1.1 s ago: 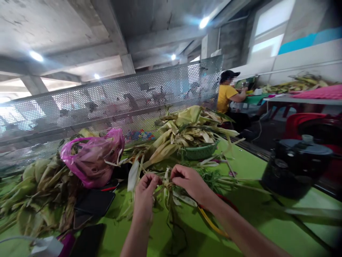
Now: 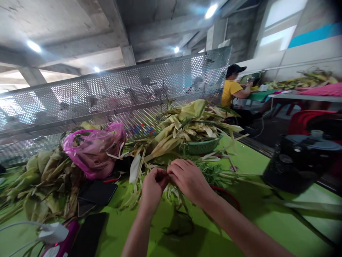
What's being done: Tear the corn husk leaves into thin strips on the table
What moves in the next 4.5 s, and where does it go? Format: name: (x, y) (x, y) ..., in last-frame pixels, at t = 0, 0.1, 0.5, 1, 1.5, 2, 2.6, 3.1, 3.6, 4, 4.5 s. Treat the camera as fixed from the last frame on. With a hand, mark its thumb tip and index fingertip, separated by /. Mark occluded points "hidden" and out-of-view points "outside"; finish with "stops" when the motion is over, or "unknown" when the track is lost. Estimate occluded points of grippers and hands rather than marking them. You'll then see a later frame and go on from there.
knotted corn husk strip bundle: (170, 187) (170, 187) (169, 180) (168, 181) (169, 180) (171, 181) (171, 182) (171, 180) (168, 177) (170, 178) (170, 181)
left hand: (172, 176)/(168, 176) (172, 175)/(169, 176) (168, 172)/(166, 174) (167, 173)/(165, 173) (166, 175)/(163, 175) (165, 175)/(169, 173) (170, 175)/(171, 177) (169, 174)/(167, 172) (157, 167)/(158, 171) (167, 171)/(171, 173) (173, 175)/(173, 178)
right hand: (171, 173)/(169, 174) (170, 173)/(168, 175) (172, 174)/(166, 170) (171, 174)/(170, 177) (172, 173)/(172, 176) (172, 173)/(172, 176) (172, 172)/(172, 174) (171, 173)/(172, 175) (174, 168)/(176, 171) (172, 167)/(174, 170) (171, 173)/(171, 173)

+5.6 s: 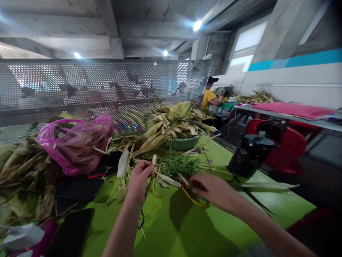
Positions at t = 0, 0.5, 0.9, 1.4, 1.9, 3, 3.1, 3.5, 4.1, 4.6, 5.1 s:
knotted corn husk strip bundle: (154, 173) (149, 170) (148, 171) (147, 171) (149, 169) (152, 171) (150, 170) (156, 177) (161, 166) (160, 163) (160, 164)
scissors with yellow and red handles: (186, 188) (186, 188) (186, 188) (191, 184) hidden (184, 181) (187, 177) (189, 184) stops
left hand: (155, 165)/(153, 166) (150, 163)/(148, 164) (150, 162)/(148, 164) (149, 162)/(147, 164) (151, 162)/(149, 164) (153, 164)/(152, 166) (151, 163)/(151, 165) (160, 166)/(162, 172) (163, 168)/(163, 162) (162, 163)/(163, 162) (162, 163)/(162, 162)
right hand: (193, 183)/(190, 180) (199, 165)/(189, 160) (189, 160)/(184, 156) (210, 192)/(194, 177) unknown

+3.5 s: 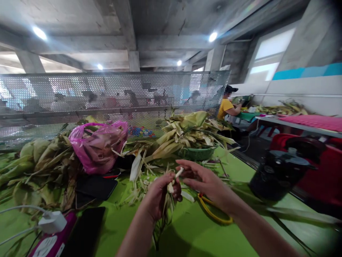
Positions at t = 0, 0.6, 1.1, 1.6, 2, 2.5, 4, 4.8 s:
knotted corn husk strip bundle: (171, 186) (176, 176) (174, 172) (174, 172) (178, 173) (180, 177) (177, 177) (175, 177)
left hand: (175, 175)/(177, 181) (178, 177)/(177, 171) (177, 172)/(177, 171) (176, 173)/(176, 171) (179, 174)/(178, 175) (181, 177)/(179, 174) (178, 174)/(176, 177) (175, 172)/(173, 175)
right hand: (185, 180)/(179, 165) (180, 164)/(182, 168) (180, 171)/(180, 174) (179, 171)/(180, 174) (183, 166)/(181, 169) (182, 169)/(183, 173) (180, 171)/(181, 175) (177, 173)/(178, 175)

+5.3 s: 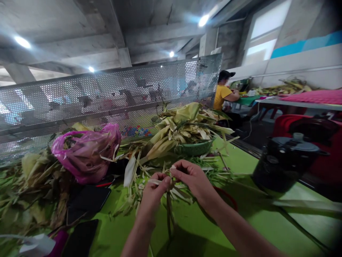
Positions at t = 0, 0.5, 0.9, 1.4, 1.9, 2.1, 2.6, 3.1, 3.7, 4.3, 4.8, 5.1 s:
knotted corn husk strip bundle: (170, 179) (173, 180) (165, 181) (162, 182) (162, 183) (163, 183) (163, 185) (164, 184) (172, 186) (168, 182) (168, 184) (168, 185)
scissors with yellow and red handles: (220, 193) (220, 193) (220, 193) (202, 194) (210, 209) (201, 208) (192, 207) (198, 201) (188, 178) (197, 184) (201, 197) (199, 199)
left hand: (170, 177)/(170, 180) (175, 181)/(173, 182) (170, 178)/(169, 179) (166, 177)/(164, 177) (164, 177)/(163, 179) (164, 178)/(164, 180) (167, 181)/(165, 181) (168, 177)/(170, 180) (177, 184)/(171, 179) (171, 180)/(170, 175) stops
right hand: (170, 170)/(173, 173) (173, 168)/(176, 173) (190, 178)/(185, 174) (217, 202)/(202, 184) (210, 219)/(199, 194) (202, 222)/(193, 197) (192, 219)/(188, 202) (192, 203)/(192, 197) (176, 178)/(181, 167) (188, 194)/(187, 173) (199, 208)/(192, 189) (198, 209)/(191, 193)

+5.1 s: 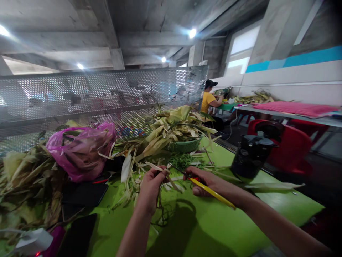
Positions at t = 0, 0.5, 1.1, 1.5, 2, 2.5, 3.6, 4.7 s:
knotted corn husk strip bundle: (165, 175) (165, 174) (165, 175) (168, 173) (169, 182) (156, 165) (162, 169) (148, 166)
scissors with yellow and red handles: (192, 179) (192, 179) (183, 168) (183, 164) (178, 162) (184, 172) (179, 181) (189, 190)
left hand: (167, 170)/(166, 168) (168, 171)/(167, 169) (168, 170)/(164, 169) (153, 163)/(161, 164) (175, 184)/(173, 181) (158, 165)/(154, 164) (166, 168)/(161, 169) (147, 161)/(144, 164)
right hand: (190, 190)/(185, 179) (190, 191)/(186, 180) (177, 181)/(177, 166) (178, 174)/(176, 161) (175, 173)/(171, 160) (182, 175)/(175, 168) (178, 188)/(171, 173) (188, 204)/(180, 186)

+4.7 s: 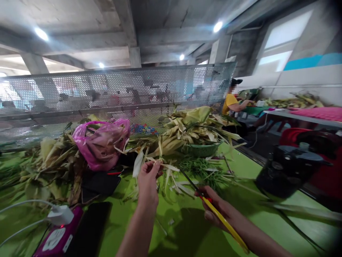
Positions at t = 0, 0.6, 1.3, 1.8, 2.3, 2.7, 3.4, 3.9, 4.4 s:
knotted corn husk strip bundle: (161, 166) (164, 166) (160, 166) (172, 172) (173, 169) (178, 168) (172, 171) (175, 173) (170, 172)
scissors with yellow and red handles: (204, 198) (193, 194) (200, 196) (215, 210) stops
left hand: (160, 161)/(157, 163) (163, 162)/(160, 165) (160, 161)/(158, 161) (175, 171)/(170, 163) (166, 164)/(167, 163) (174, 167)/(172, 170) (175, 169)/(172, 170) (178, 171)/(177, 171) (172, 167)/(169, 168)
right hand: (203, 213)/(194, 192) (193, 203)/(186, 194) (201, 207)/(196, 194) (176, 177)/(176, 177) (179, 164)/(182, 169) (185, 166)/(186, 170) (176, 177)/(178, 181) (181, 172)/(181, 173) (178, 182)/(176, 183)

